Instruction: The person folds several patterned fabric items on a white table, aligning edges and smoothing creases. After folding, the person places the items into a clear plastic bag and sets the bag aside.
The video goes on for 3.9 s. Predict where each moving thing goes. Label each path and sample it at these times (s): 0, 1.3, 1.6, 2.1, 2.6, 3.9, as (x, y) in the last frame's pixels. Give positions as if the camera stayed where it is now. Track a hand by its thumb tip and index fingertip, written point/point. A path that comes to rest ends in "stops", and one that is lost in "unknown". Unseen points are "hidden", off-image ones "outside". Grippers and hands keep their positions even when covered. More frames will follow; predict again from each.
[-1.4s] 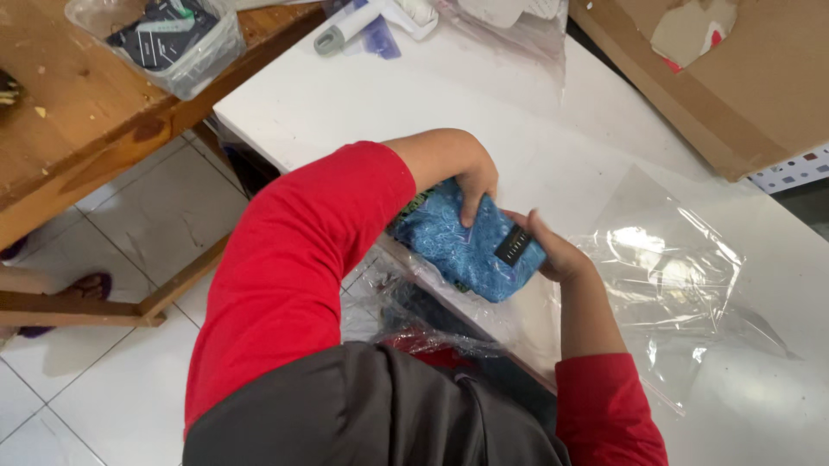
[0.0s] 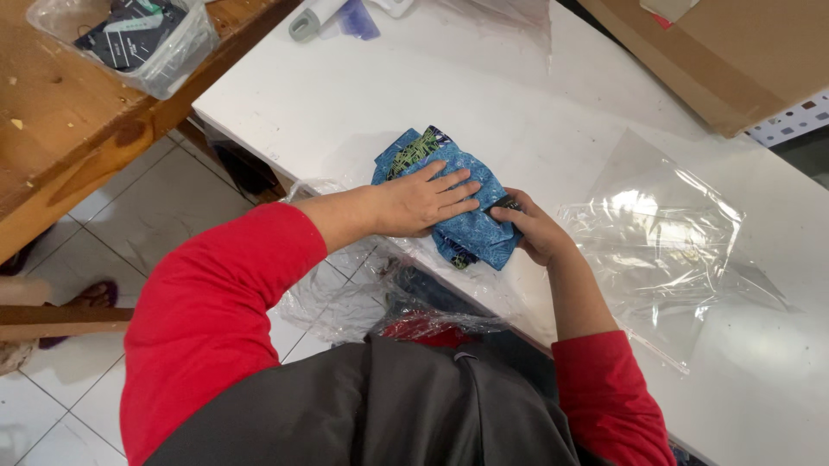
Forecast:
folded blue patterned fabric bag: (448, 198) (479, 208) (467, 196) (469, 211) (463, 219) (512, 235)
left hand: (434, 216)/(474, 198) (482, 175)/(486, 168) (475, 230)/(501, 189) (467, 255)/(504, 236) (415, 212)/(395, 191) (503, 238)/(510, 186)
right hand: (495, 202)/(502, 184) (529, 186)/(515, 179) (521, 189)/(505, 190) (519, 203)/(507, 194) (505, 225)/(500, 213) (585, 219)/(555, 195)

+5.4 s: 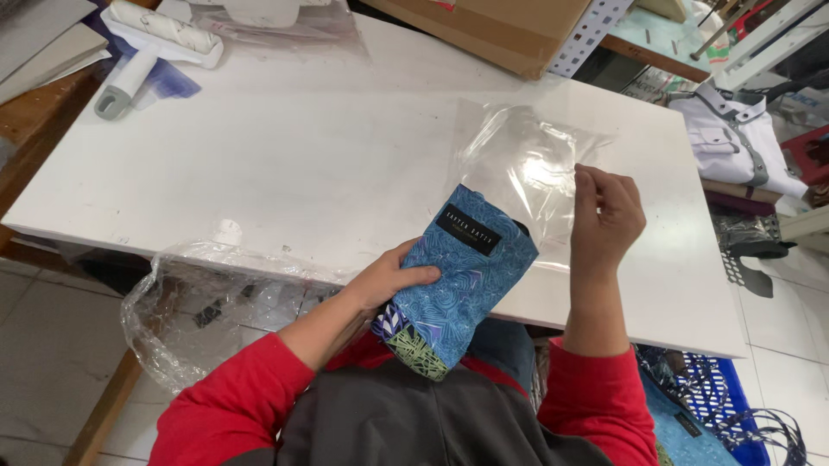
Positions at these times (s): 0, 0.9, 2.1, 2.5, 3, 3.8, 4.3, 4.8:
folded blue patterned fabric bag: (456, 281) (460, 232) (467, 209) (476, 222) (469, 212) (438, 192) (438, 186) (412, 188)
clear plastic bag: (528, 175) (493, 173) (500, 217) (473, 237) (439, 223) (407, 216) (400, 217) (373, 218)
left hand: (441, 277)/(453, 247) (443, 225)/(444, 208) (480, 232)/(475, 224) (470, 213)/(477, 183) (442, 250)/(472, 198) (390, 234)/(420, 216) (383, 224)/(415, 210) (360, 233)/(389, 219)
right hand: (560, 178)/(560, 174) (471, 248)/(470, 240) (428, 287)/(406, 282) (426, 272)/(412, 268) (419, 282)/(418, 274) (384, 284)/(377, 266) (446, 229)/(452, 217) (426, 238)/(426, 232)

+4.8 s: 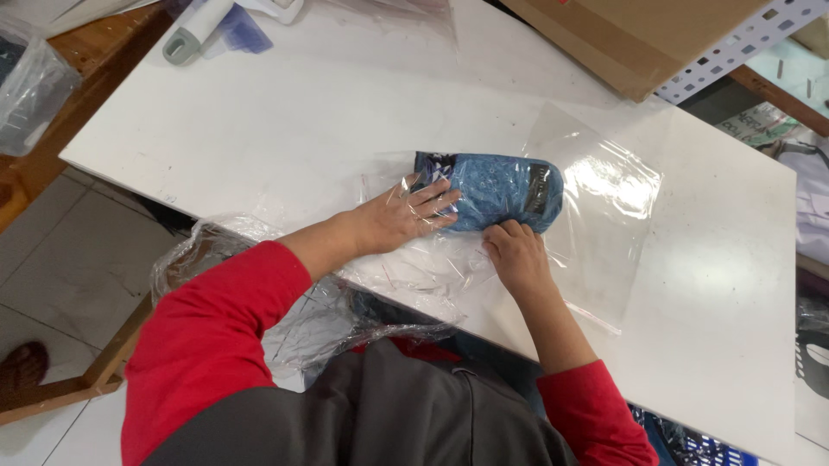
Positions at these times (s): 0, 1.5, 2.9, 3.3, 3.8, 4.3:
folded blue patterned fabric bag: (488, 192) (660, 291) hidden hidden hidden hidden
clear plastic bag: (447, 223) (666, 286) hidden hidden hidden hidden
left hand: (422, 225)/(455, 216) (674, 370)/(695, 347) (602, 331)/(613, 309) (667, 375)/(682, 346) (696, 405)/(716, 379) (708, 414)/(726, 386)
right hand: (487, 244)/(489, 237) outside outside outside outside outside

